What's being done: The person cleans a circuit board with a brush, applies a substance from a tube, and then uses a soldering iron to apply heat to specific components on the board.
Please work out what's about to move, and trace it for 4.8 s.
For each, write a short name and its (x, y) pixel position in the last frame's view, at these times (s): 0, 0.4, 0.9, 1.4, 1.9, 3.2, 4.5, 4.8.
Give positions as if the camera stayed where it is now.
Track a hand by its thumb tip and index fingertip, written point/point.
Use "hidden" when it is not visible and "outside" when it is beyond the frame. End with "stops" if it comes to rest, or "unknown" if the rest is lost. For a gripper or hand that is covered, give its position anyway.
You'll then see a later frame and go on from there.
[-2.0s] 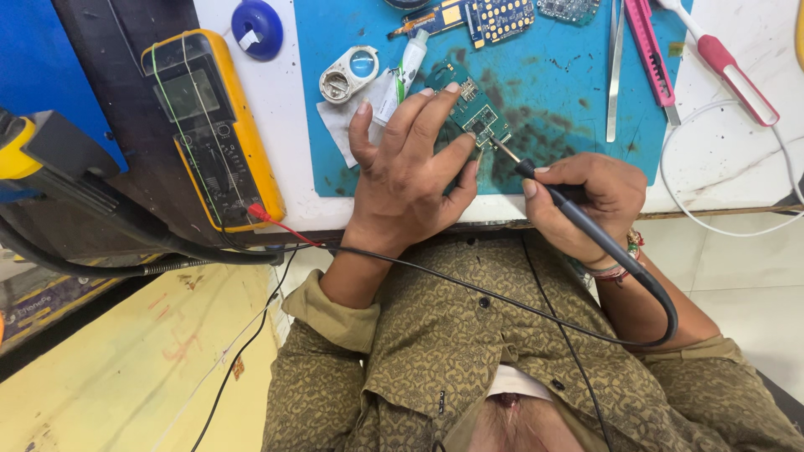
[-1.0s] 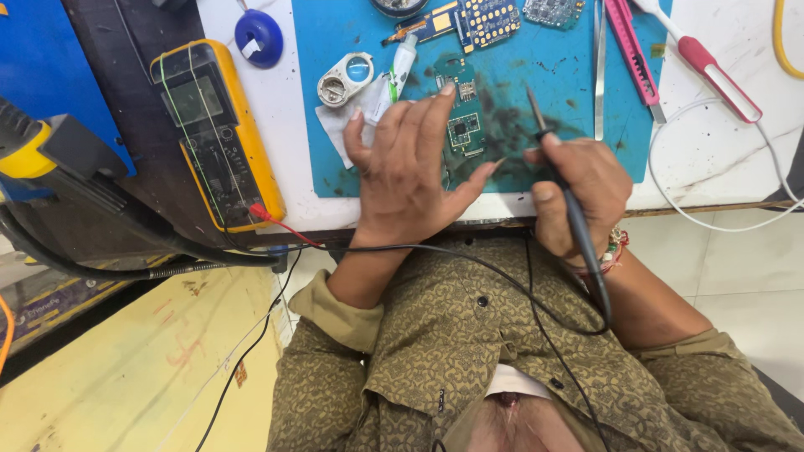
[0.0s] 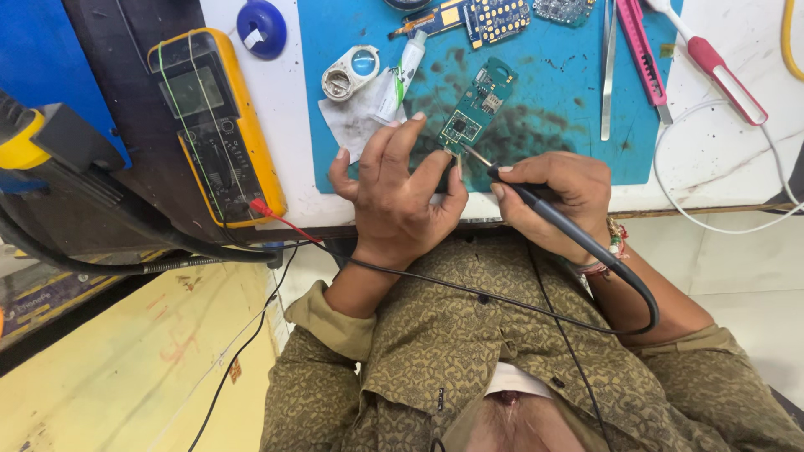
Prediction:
green circuit board: (476, 107) (477, 107) (478, 106) (478, 106) (476, 107) (477, 107) (485, 122) (485, 122)
left hand: (456, 167)/(444, 162) (455, 168)/(443, 163) (456, 167)/(444, 164) (457, 167)/(445, 165) (456, 166)/(445, 164) (457, 168)/(446, 164) (464, 176)/(440, 138) (464, 176)/(440, 139)

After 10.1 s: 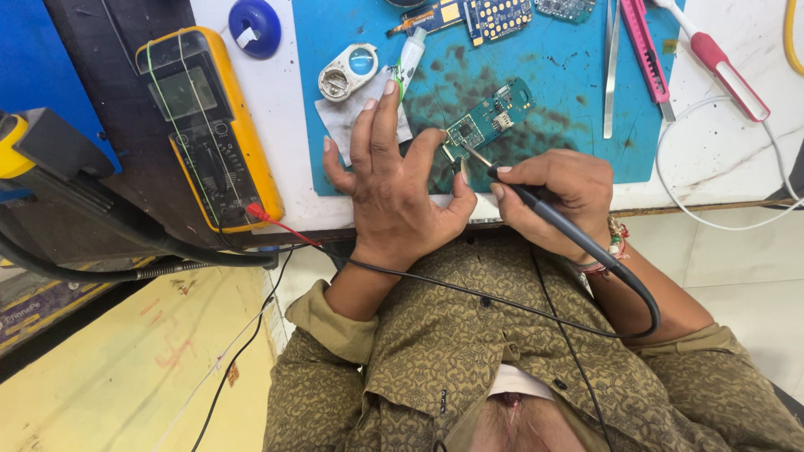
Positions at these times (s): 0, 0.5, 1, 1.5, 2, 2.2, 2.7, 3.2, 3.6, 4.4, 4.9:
soldering iron: (544, 210) (542, 210) (540, 210) (542, 211) (542, 210) (541, 208) (551, 208) (560, 219) (557, 213) (545, 216) (536, 211)
right hand: (499, 187)/(507, 174) (496, 188)/(503, 174) (497, 189)/(503, 174) (498, 188)/(507, 175) (497, 188)/(506, 176) (497, 188)/(506, 173) (508, 183)/(521, 171) (520, 191)/(536, 185) (515, 185)/(531, 178) (505, 191)/(520, 181) (492, 188)/(508, 173)

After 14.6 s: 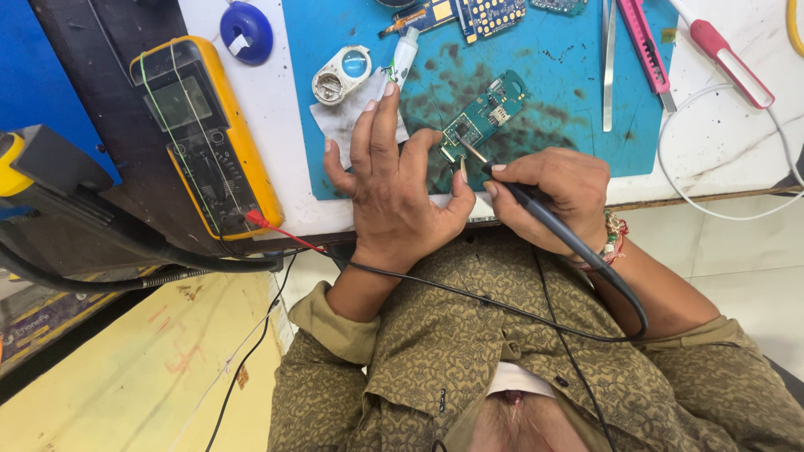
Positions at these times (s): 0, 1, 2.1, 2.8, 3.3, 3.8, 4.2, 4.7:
green circuit board: (484, 116) (483, 115) (482, 115) (484, 115) (483, 115) (483, 115) (485, 111) (465, 109)
soldering iron: (535, 208) (533, 210) (534, 211) (534, 209) (534, 207) (549, 204) (556, 196) (576, 183)
left hand: (461, 173)/(435, 143) (461, 174)/(435, 142) (461, 174)/(435, 144) (461, 173)/(435, 141) (461, 172)/(435, 141) (462, 172)/(436, 142) (468, 175)/(447, 152) (486, 190)/(475, 151)
right hand: (490, 186)/(503, 172) (490, 187)/(500, 173) (489, 187)/(498, 175) (490, 185)/(501, 172) (489, 184)/(500, 170) (500, 181)/(513, 160) (508, 162)/(518, 129) (526, 165)/(538, 111)

